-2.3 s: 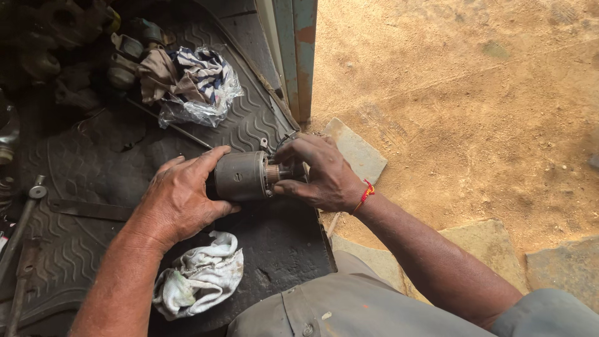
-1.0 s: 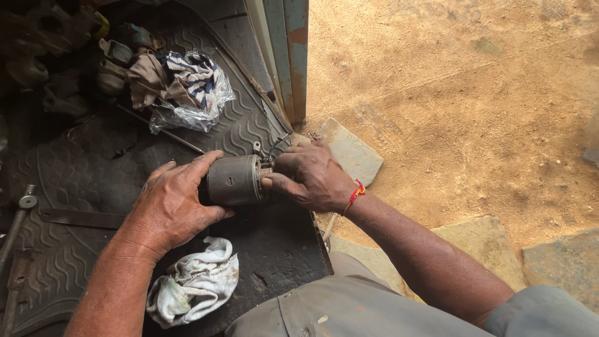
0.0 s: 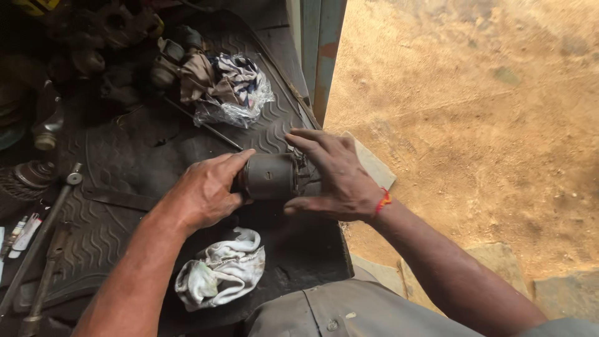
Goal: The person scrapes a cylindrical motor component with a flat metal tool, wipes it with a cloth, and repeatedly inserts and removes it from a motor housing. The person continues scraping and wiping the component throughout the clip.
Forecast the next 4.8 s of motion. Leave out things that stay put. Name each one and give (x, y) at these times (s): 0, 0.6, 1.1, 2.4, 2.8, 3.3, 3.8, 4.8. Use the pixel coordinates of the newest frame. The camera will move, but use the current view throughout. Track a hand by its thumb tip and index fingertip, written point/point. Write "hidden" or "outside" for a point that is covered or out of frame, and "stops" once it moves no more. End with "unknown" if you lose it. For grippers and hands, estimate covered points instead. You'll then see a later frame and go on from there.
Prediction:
dark cylindrical motor housing: (271, 176) (255, 174) (174, 129) stops
motor armature with copper commutator: (245, 178) (155, 203) (161, 207) (278, 196) (275, 194) (273, 194) (271, 187) (268, 189)
flat metal hacksaw blade: (136, 201) (136, 201) (136, 201) (285, 171) (275, 172) (239, 165) (232, 169) (222, 176)
left hand: (236, 199)/(247, 149) (160, 227)/(146, 194) (167, 233)/(149, 208) (286, 214)/(265, 199) (280, 212)/(261, 197) (281, 210)/(254, 187) (274, 196)/(255, 192) (277, 203)/(253, 192)
right hand: (287, 213)/(290, 136) (262, 202)/(254, 143) (216, 166)/(216, 126) (332, 224)/(330, 192) (319, 211)/(313, 183) (311, 212)/(304, 186) (310, 217)/(300, 193) (308, 212)/(293, 190)

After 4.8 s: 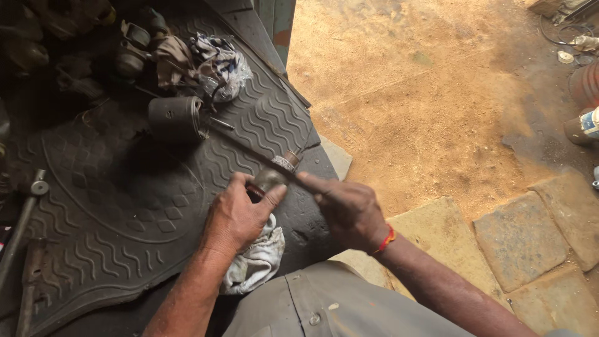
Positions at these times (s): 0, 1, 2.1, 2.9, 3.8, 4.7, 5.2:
flat metal hacksaw blade: (255, 154) (248, 146) (279, 143) (253, 140) (267, 126) (274, 141) (239, 149)
left hand: (286, 189)/(253, 184) (276, 202)/(252, 179) (275, 199)/(249, 177) stops
right hand: (322, 192)/(306, 171) (317, 188)/(303, 167) (312, 180)/(298, 158) (315, 182)/(300, 160) (314, 183)/(301, 160) (317, 186)/(301, 163) (304, 194)/(292, 171)

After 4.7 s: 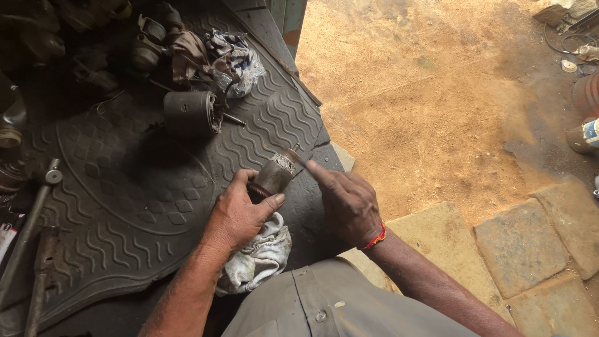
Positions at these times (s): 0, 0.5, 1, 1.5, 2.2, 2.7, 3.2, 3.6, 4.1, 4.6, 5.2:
motor armature with copper commutator: (273, 176) (273, 178) (271, 178) (270, 179) (276, 181) (275, 181) (277, 181) (275, 180) (280, 179) (282, 181) (282, 185)
flat metal hacksaw blade: (284, 140) (248, 147) (244, 149) (243, 145) (240, 156) (240, 151) (248, 144) (258, 138) (244, 158) (298, 141) (233, 181)
right hand: (325, 187)/(310, 164) (311, 194)/(301, 171) (313, 190)/(302, 170) (310, 190)/(300, 170) (310, 192)/(300, 173) (310, 192)/(300, 173) (314, 192)/(301, 173) (314, 193)/(304, 173) (315, 193)/(303, 174) (332, 183)/(323, 164) (316, 210)/(301, 190)

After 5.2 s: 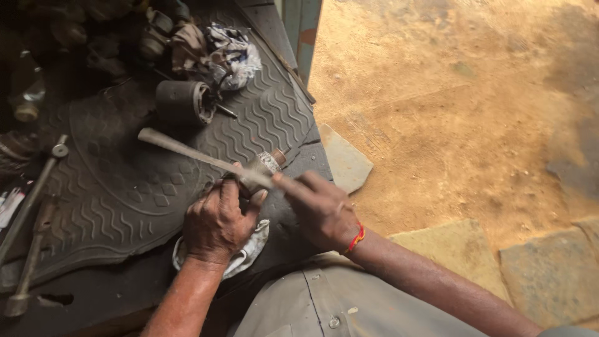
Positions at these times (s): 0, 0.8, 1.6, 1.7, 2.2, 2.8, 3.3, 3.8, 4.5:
motor armature with copper commutator: (260, 172) (259, 164) (258, 161) (257, 159) (255, 162) (252, 158) (247, 159) (244, 156) (252, 160)
flat metal hacksaw blade: (210, 160) (242, 118) (232, 123) (207, 151) (239, 120) (215, 134) (221, 131) (264, 145) (255, 133)
left hand: (263, 191)/(234, 164) (259, 178)/(241, 162) (261, 180)/(241, 158) (261, 187)/(242, 154) (256, 182)/(245, 161) (245, 174)/(243, 164) (244, 184)/(241, 163) (226, 205)/(212, 152) (257, 183)/(239, 144)
right hand: (288, 200)/(274, 177) (302, 181)/(289, 153) (288, 189)/(277, 160) (284, 196)/(273, 165) (286, 189)/(278, 163) (281, 190)/(270, 164) (280, 194)/(270, 165) (294, 187)/(289, 167) (292, 187)/(288, 161)

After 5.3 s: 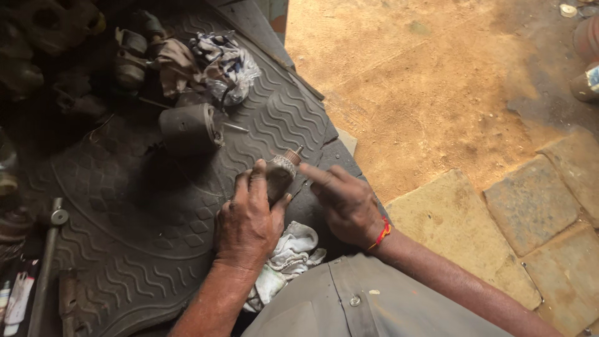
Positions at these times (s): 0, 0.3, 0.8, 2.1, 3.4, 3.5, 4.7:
flat metal hacksaw blade: (257, 148) (242, 148) (242, 140) (230, 149) (256, 138) (242, 140) (263, 124)
left hand: (288, 201)/(259, 166) (288, 198)/(259, 163) (289, 197)/(257, 165) (287, 193)/(252, 165) (295, 193)/(268, 169) stops
right hand: (318, 192)/(303, 166) (316, 194)/(300, 170) (314, 196)/(303, 172) (312, 200)/(299, 176) (324, 189)/(307, 167) (325, 188)/(309, 167) (317, 185)/(305, 153)

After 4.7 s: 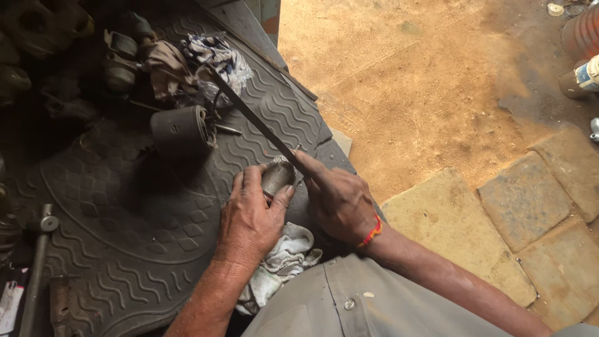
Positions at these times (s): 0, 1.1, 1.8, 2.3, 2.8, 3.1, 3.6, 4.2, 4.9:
flat metal hacksaw blade: (256, 122) (286, 98) (248, 132) (259, 124) (243, 134) (247, 129) (243, 138) (257, 128) (255, 131)
right hand: (312, 183)/(299, 151) (324, 161)/(319, 132) (313, 187)/(295, 155) (316, 182)/(299, 150) (313, 185)/(294, 154) (314, 184)/(296, 152) (312, 186)/(293, 155) stops

